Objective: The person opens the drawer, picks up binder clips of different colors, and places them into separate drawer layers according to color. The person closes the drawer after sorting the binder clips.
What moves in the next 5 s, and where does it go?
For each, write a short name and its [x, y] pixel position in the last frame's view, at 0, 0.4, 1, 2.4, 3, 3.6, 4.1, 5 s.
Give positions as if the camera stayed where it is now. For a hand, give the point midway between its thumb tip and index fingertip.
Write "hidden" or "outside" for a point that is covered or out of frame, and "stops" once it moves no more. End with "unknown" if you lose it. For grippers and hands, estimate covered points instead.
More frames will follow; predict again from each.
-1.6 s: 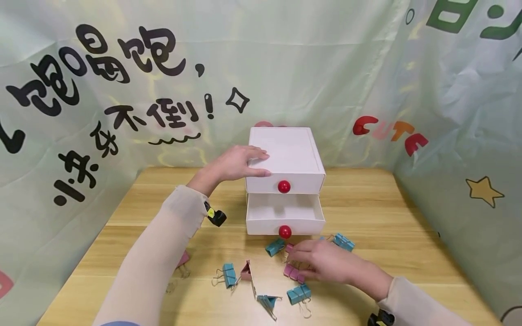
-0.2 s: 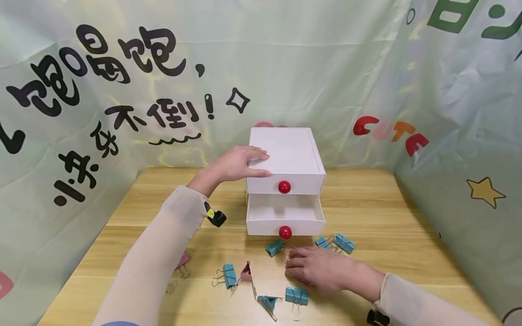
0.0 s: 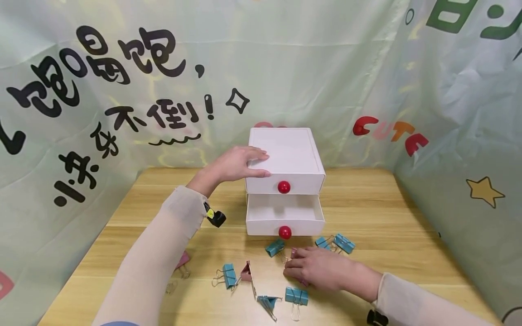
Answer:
small pink binder clip: hidden hidden [291, 267] [293, 206] [291, 209] [293, 216] stops
right hand: [298, 278] [299, 275] [292, 268] [297, 209] [293, 212] [297, 211] [303, 216] [313, 234]

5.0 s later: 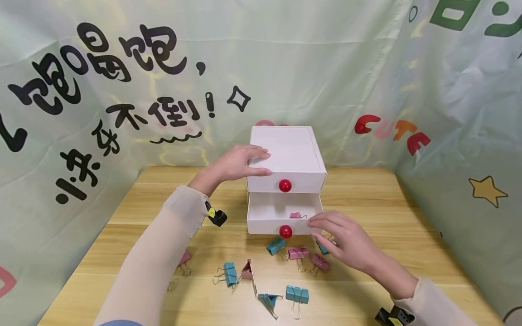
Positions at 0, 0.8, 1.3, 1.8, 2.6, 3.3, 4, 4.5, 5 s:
large pink binder clip: [299, 254] [299, 254] [299, 254] [294, 255] hidden hidden [290, 264] [288, 256] [287, 237]
right hand: [314, 233] [312, 254] [306, 260] [301, 267] [298, 270] [298, 268] [291, 266] [290, 257] [291, 241]

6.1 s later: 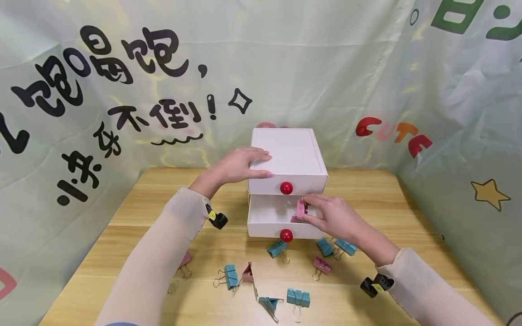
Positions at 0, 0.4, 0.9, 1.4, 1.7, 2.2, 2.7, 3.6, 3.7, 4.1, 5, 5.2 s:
pink binder clip: [322, 266] [322, 266] [322, 266] [322, 266] [322, 266] [322, 266] [322, 266] [321, 268] [320, 268] [316, 267] [314, 263] [310, 259]
right hand: [304, 211] [305, 210] [309, 215] [321, 223] [328, 231] [334, 253] [332, 269] [327, 273] [326, 272] [318, 269] [315, 266] [311, 262]

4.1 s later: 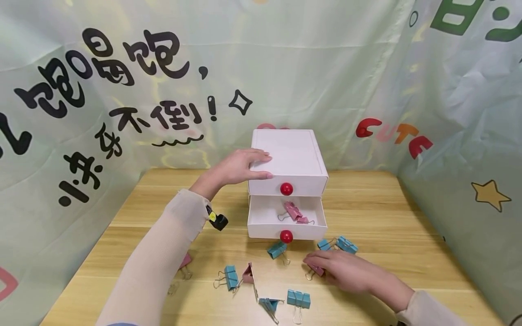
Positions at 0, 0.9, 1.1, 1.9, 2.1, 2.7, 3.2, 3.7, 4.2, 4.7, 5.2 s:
pink binder clip: [316, 268] [314, 264] [310, 259] [302, 223] [300, 214] [286, 209] [278, 214] [269, 220] stops
right hand: [318, 270] [315, 267] [311, 263] [306, 227] [304, 218] [289, 212] [281, 215] [285, 212] [296, 201] [306, 187] [309, 172]

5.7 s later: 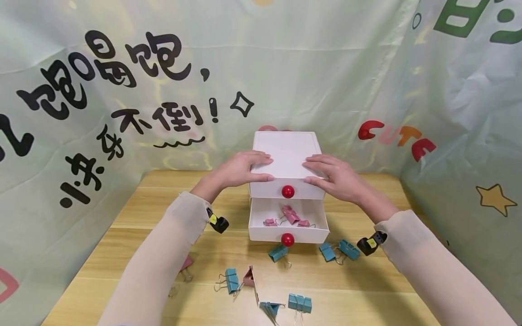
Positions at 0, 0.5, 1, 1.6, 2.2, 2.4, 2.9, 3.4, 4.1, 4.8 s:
left hand: [277, 170] [277, 171] [267, 179] [248, 205] [248, 254] [250, 268] [253, 286] [259, 287] [260, 289] [260, 280]

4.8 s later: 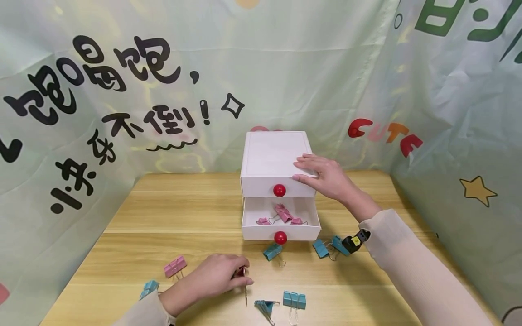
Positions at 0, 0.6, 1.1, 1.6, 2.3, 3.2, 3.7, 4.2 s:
large pink binder clip: [241, 273] [239, 271] [242, 272] [245, 260] [254, 238] [261, 207] [265, 208] [265, 214]
left hand: [254, 278] [247, 279] [249, 272] [252, 260] [257, 236] [265, 206] [273, 211] [272, 215]

